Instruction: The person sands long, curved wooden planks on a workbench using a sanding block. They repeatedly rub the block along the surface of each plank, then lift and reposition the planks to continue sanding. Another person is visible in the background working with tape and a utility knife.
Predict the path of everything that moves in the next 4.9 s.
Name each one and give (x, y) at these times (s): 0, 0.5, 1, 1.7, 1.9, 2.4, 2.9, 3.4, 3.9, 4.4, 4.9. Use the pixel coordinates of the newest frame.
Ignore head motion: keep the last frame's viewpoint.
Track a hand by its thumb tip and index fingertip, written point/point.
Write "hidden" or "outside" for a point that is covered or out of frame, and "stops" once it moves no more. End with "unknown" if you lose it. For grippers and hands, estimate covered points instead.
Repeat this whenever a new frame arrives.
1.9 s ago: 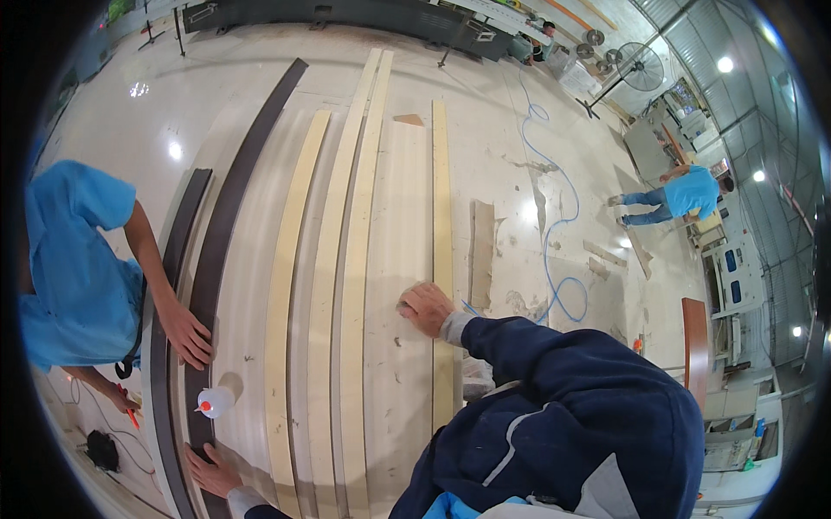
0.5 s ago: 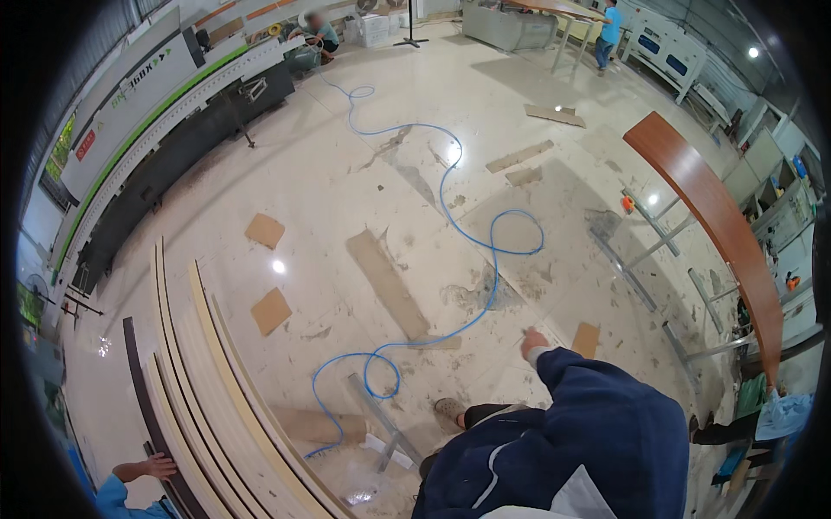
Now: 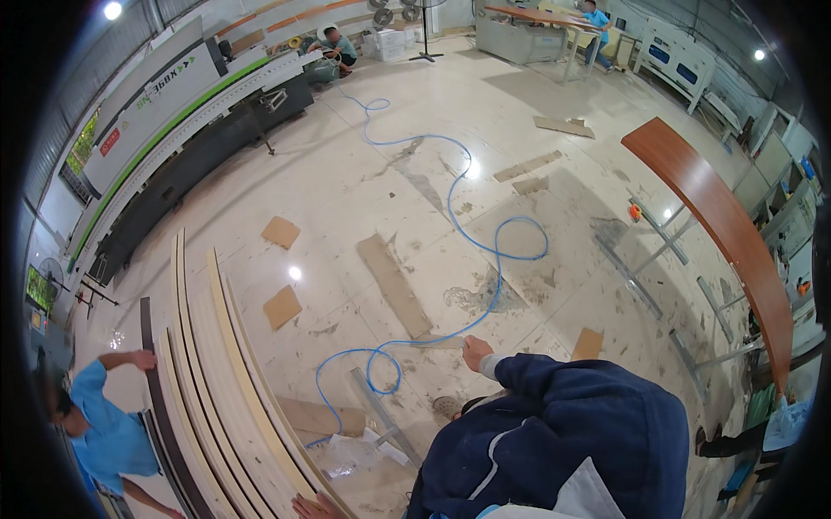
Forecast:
long pale wooden plank: (274, 444) (274, 444) (274, 444) (274, 444) (274, 444) (342, 476) (345, 482) (369, 509) outside (365, 489) (361, 510)
small flat grey sanding tool: (461, 341) (510, 356) (483, 353) (303, 346) (250, 341) (244, 347) (238, 354) (241, 379) (239, 353) (238, 328) (251, 375)
left hand: (320, 495)/(300, 497) (320, 492)/(299, 496) (340, 508)/(316, 512) outside outside outside outside outside outside outside outside
right hand: (467, 346)/(469, 345) (514, 356)/(517, 356) (488, 356)/(488, 354) (309, 349)/(311, 344) (256, 343)/(257, 338) (258, 384)/(258, 383) (246, 359)/(246, 358) (254, 394)/(250, 391) outside (243, 327)/(239, 326) (348, 504)/(344, 504)

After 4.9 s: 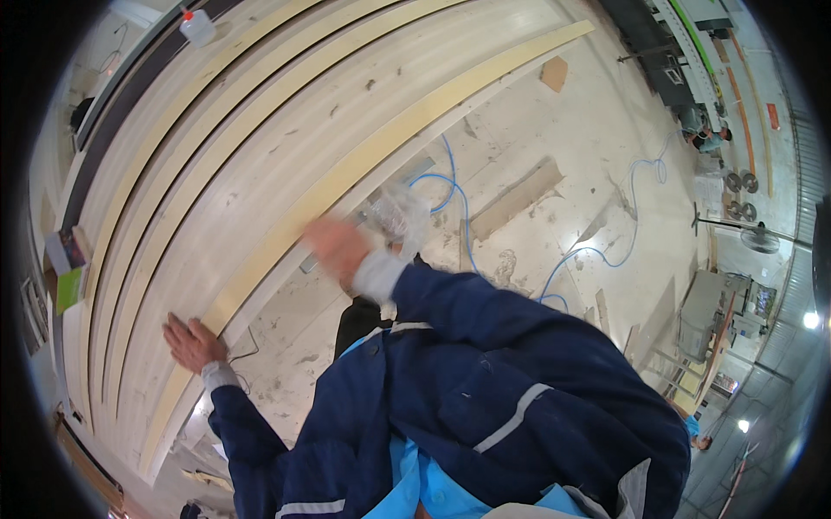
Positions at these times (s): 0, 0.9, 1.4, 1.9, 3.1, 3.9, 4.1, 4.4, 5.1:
long pale wooden plank: (291, 226) (212, 323) (213, 327) (262, 264) (484, 63) (364, 149) (301, 212) (291, 227) (336, 180)
small flat grey sanding tool: (490, 78) (373, 158) (477, 121) (536, 107) (567, 34) (463, 79) (422, 103) (351, 153) (408, 119)
left hand: (193, 319)/(170, 312) (199, 358)/(175, 351) (197, 358)/(173, 352) (379, 228)/(352, 199) (293, 178)/(257, 175) (260, 243)/(226, 243) (261, 247)/(229, 247) (259, 245)/(228, 242) (274, 248)/(230, 243)
right hand: (325, 231)/(318, 222) (348, 194)/(346, 184) (306, 273)/(296, 263) (537, 115)/(535, 108) (570, 39)/(568, 35) (485, 73)/(481, 67) (474, 81)/(470, 74) (380, 157)/(369, 152) (423, 140)/(418, 133)

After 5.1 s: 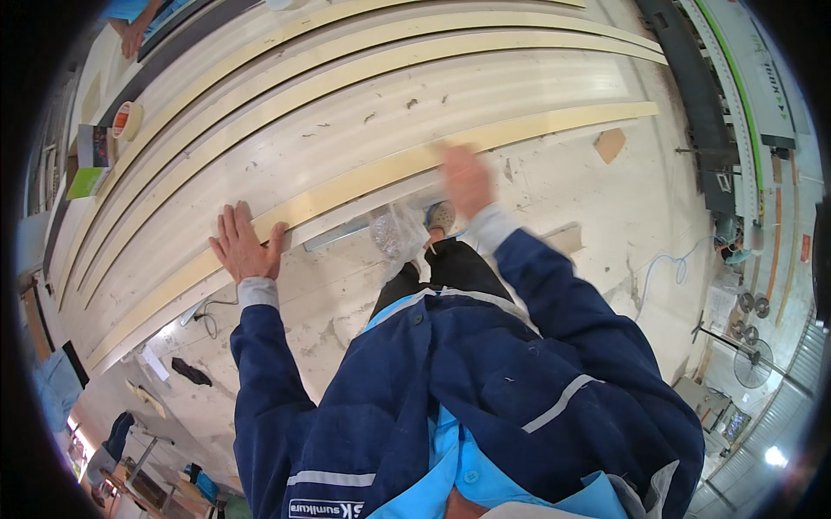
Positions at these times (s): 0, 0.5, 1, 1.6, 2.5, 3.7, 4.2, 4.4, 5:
long pale wooden plank: (343, 189) (364, 175) (401, 168) (421, 166) stops
small flat grey sanding tool: (440, 148) (580, 119) (652, 114) (632, 99) (612, 98) (651, 108) (661, 126) (655, 117) (641, 113)
left hand: (276, 225)/(239, 204) (262, 227)/(231, 207) (304, 170)/(267, 190) (333, 150)/(292, 174) (328, 155)/(289, 174) (325, 156)/(287, 176) (323, 156)/(287, 176) (327, 153)/(290, 174) (333, 154)/(298, 174)
right hand: (447, 173)/(445, 165) (426, 204)/(415, 190) (652, 121)/(650, 119) (627, 109)/(622, 104) (623, 108)/(616, 103) (642, 115)/(639, 110) (655, 126)/(652, 124) (662, 125)/(660, 120) (641, 121)/(640, 114)

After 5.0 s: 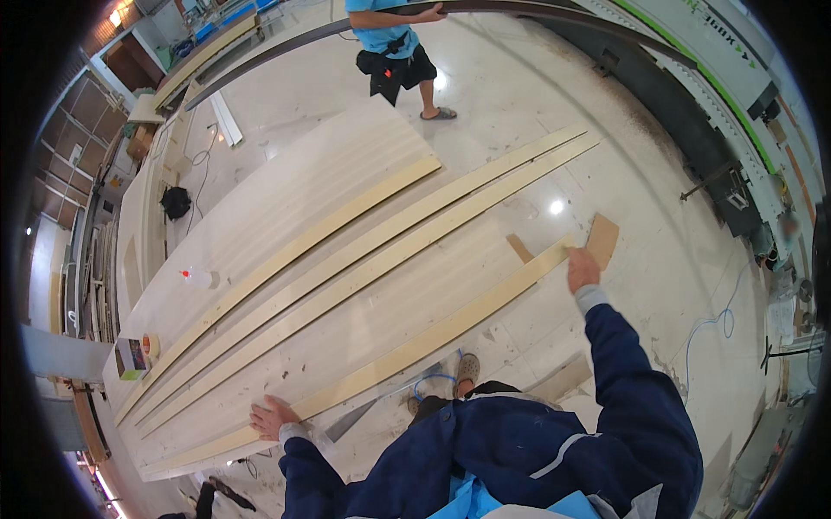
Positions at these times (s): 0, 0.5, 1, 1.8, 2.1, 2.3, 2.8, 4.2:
small flat grey sanding tool: (569, 248) (567, 252) (550, 261) (575, 234) (567, 248) (570, 243) (578, 231) (501, 289)
left hand: (267, 397)/(252, 407) (267, 397)/(252, 406) (265, 396)/(251, 406) (262, 396)/(247, 405) (262, 396)/(247, 405) (261, 395)/(246, 404) (261, 396)/(246, 405) (279, 411)/(257, 401)
right hand: (570, 259)/(567, 250) (567, 263)/(565, 256) (553, 277)/(548, 267) (580, 244)/(577, 236) (564, 260)/(561, 253) (495, 315)/(487, 306) (582, 240)/(581, 236) (494, 307)/(492, 303)

